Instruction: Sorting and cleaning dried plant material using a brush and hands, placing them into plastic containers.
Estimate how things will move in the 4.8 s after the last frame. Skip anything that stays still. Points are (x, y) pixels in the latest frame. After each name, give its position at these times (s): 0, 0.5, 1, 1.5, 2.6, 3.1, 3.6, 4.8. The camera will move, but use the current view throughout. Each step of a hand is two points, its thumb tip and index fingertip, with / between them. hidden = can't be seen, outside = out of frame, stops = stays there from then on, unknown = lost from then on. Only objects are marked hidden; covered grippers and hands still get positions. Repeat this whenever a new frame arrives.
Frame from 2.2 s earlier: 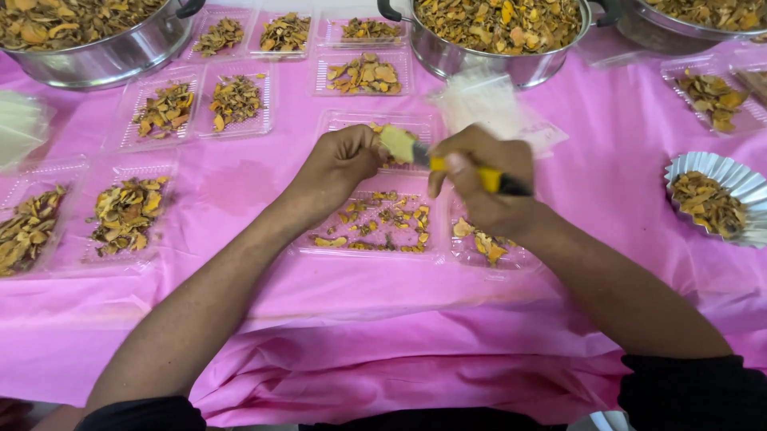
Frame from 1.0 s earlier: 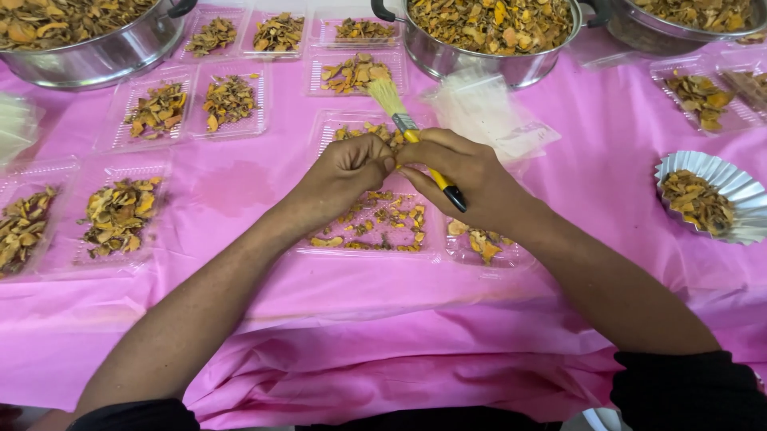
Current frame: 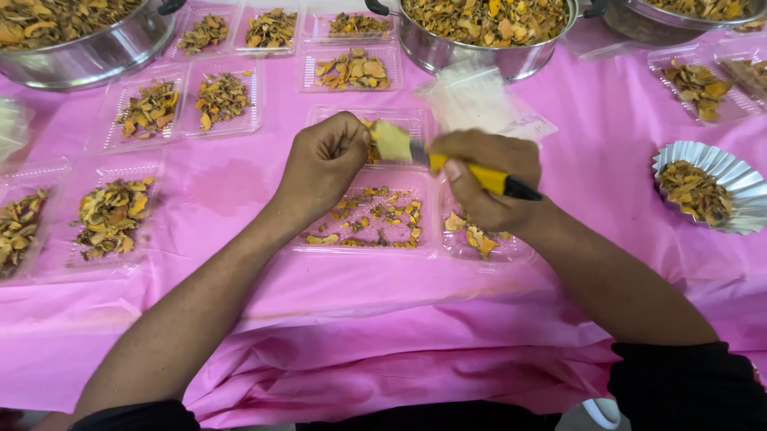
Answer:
yellow-handled paintbrush: (455, 168) (427, 131) (522, 84) (466, 123) (467, 129) (443, 172) (486, 125) (458, 118)
left hand: (365, 138)/(366, 155) (382, 151)/(368, 170) (350, 201)/(321, 210) (330, 214)/(314, 219) (377, 162)/(377, 168) (378, 150)/(376, 154) (394, 178)/(395, 175) (406, 182)/(412, 184)
right hand: (445, 161)/(428, 152) (402, 152)/(396, 143) (503, 103)/(505, 116) (453, 134)/(459, 149) (458, 133)/(429, 125) (442, 165)/(419, 169) (486, 110)/(456, 120) (444, 119)/(427, 120)

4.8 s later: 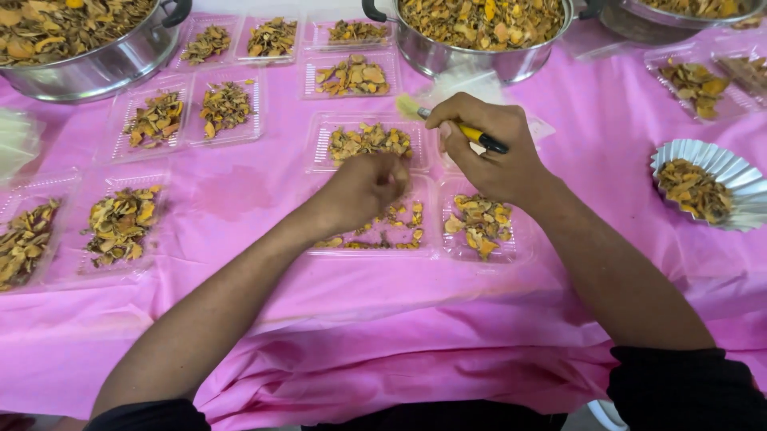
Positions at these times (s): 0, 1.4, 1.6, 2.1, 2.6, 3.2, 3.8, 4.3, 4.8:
yellow-handled paintbrush: (453, 125) (422, 158) (457, 140) (448, 176) (420, 150) (455, 138) (451, 144) (438, 139) (493, 114)
small dried turmeric piece: hidden hidden hidden hidden (395, 161) (377, 131) (368, 132) (415, 165) hidden
left hand: (406, 187)/(411, 189) (400, 170)/(398, 169) (373, 144)/(374, 151) (377, 151)/(373, 160) (394, 161)/(393, 168) (374, 135)/(377, 151) (371, 130)/(371, 146) (409, 161)/(398, 182) (413, 201)/(414, 190)
right hand: (439, 125)/(422, 128) (405, 165)/(400, 161) (435, 139)/(421, 122) (429, 169)/(419, 173) (398, 165)/(392, 156) (460, 139)/(433, 120) (457, 140)/(427, 134) (408, 160)/(418, 162) (480, 150)/(480, 146)

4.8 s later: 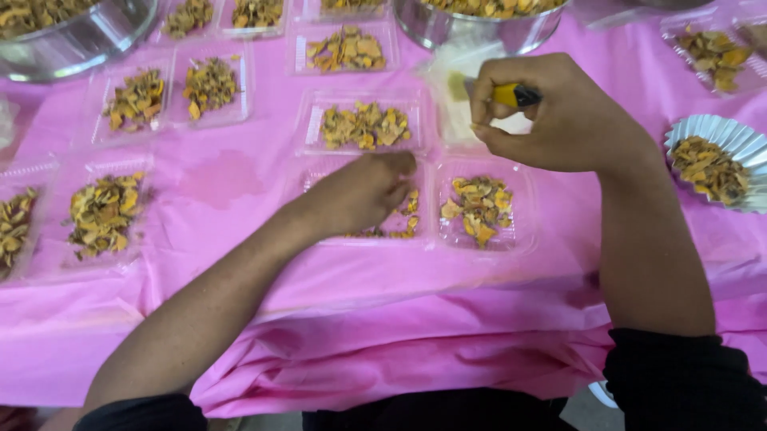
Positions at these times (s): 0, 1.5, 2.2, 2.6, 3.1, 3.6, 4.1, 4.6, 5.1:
yellow-handled paintbrush: (494, 91) (429, 120) (467, 151) (409, 117) (516, 103) (437, 126) (427, 135) (421, 140) (472, 135)
left hand: (408, 186)/(409, 174) (386, 152)/(381, 158) (366, 132)/(361, 140) (378, 143)/(369, 154) (373, 183)/(360, 191) (348, 209)/(328, 216) (371, 152)/(361, 166) (387, 164)/(382, 173) (357, 134)/(356, 146)
right hand: (480, 130)/(480, 127) (405, 149)/(403, 137) (452, 141)/(431, 144) (388, 160)/(379, 129) (503, 131)/(486, 124) (427, 139)/(424, 144) (407, 161)/(400, 151) (404, 153)/(398, 154) (455, 123)/(434, 127)

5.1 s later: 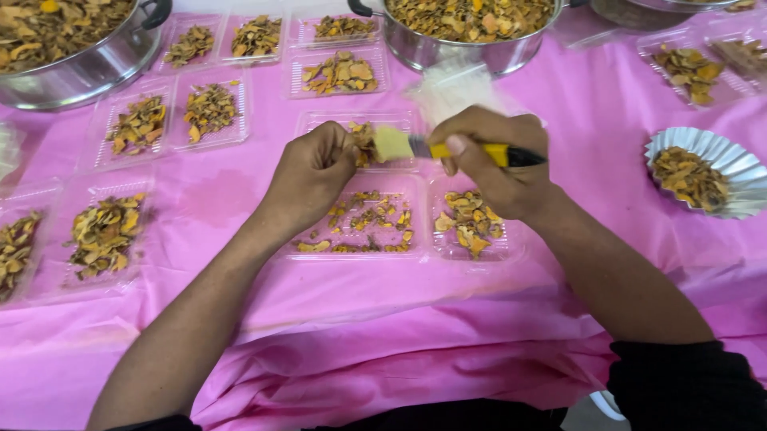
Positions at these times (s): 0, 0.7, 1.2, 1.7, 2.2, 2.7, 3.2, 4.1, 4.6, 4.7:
yellow-handled paintbrush: (458, 151) (454, 157) (432, 166) (416, 163) (481, 144) (456, 151) (420, 160) (459, 167) (444, 173) (459, 172)
small dried turmeric piece: hidden hidden hidden (393, 160) (466, 178) hidden hidden hidden hidden hidden
small dried turmeric piece: hidden hidden hidden hidden hidden (408, 233) (398, 176) (369, 149) (358, 138) (369, 149)
left hand: (352, 152)/(351, 163) (353, 151)/(348, 166) (351, 145)/(349, 164) (384, 168)/(384, 185) (405, 227)/(396, 234) (393, 230)/(378, 235) (392, 189)/(391, 193) (365, 151)/(349, 172) (363, 151)/(353, 170) (363, 150)/(355, 169)
right hand: (441, 141)/(422, 144) (445, 148)/(423, 145) (428, 160)/(412, 159) (395, 176)/(397, 178) (464, 165)/(470, 175) (446, 161)/(452, 174) (403, 172)/(403, 179) (458, 163)/(435, 147) (448, 175)/(429, 157) (453, 173)/(436, 157)

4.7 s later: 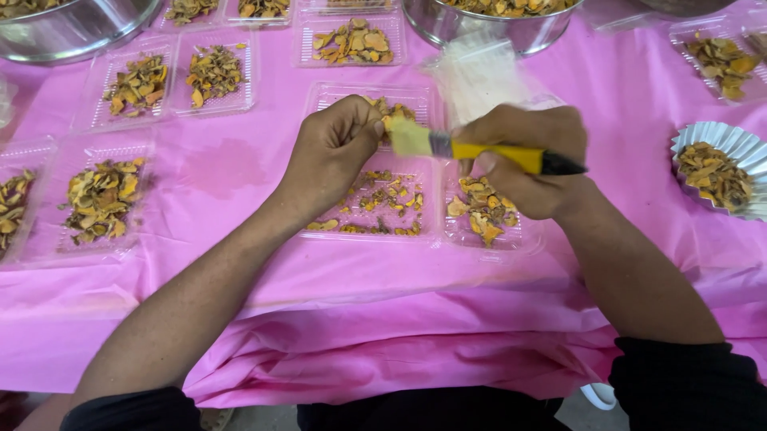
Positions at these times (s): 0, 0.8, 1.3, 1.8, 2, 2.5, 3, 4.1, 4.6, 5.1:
yellow-handled paintbrush: (484, 152) (437, 107) (441, 130) (482, 139) (471, 149) (482, 140) (527, 93) (449, 112) (451, 115) (453, 121)
small dried turmeric piece: (386, 122) (403, 134) (408, 146) (376, 102) (373, 106) (372, 101) hidden hidden hidden hidden
left hand: (380, 123)/(370, 143) (393, 139)/(382, 154) (399, 159)/(398, 167) (376, 127)/(375, 140) (372, 126)/(372, 136) (373, 128)/(372, 139) (479, 193)/(457, 197) (367, 170)/(360, 171) (411, 137)/(411, 141) (403, 142)/(405, 149)
right hand: (477, 153)/(461, 134) (420, 148)/(411, 125) (417, 147)/(407, 147) (474, 142)/(442, 129) (471, 150)/(440, 141) (480, 145)/(446, 137) (524, 73)/(502, 79) (441, 116)/(423, 119) (425, 129)/(421, 130) (422, 132)/(417, 133)

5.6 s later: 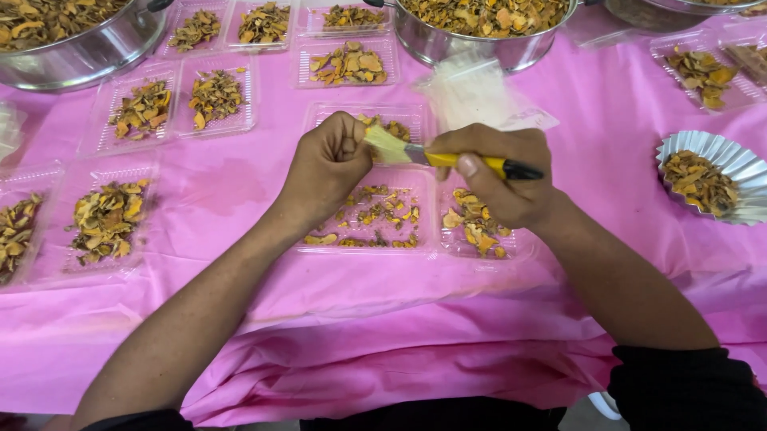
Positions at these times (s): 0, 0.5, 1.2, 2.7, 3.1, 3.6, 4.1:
yellow-handled paintbrush: (453, 159) (457, 149) (420, 151) (468, 156) (527, 114) (490, 120) (454, 147)
small dried turmeric piece: (364, 129) (366, 123) (396, 170) hidden (434, 174) hidden hidden
left hand: (368, 147)/(364, 149) (368, 147)/(367, 151) (391, 181)/(393, 185) (370, 146)/(371, 155) (427, 181)/(422, 192) (367, 208)/(354, 211) (356, 200)/(349, 208)
right hand: (460, 156)/(429, 146) (462, 154)/(432, 142) (406, 172)/(394, 169) (475, 162)/(449, 156) (533, 95)/(503, 106) (480, 104)/(471, 126) (444, 134)/(439, 149)

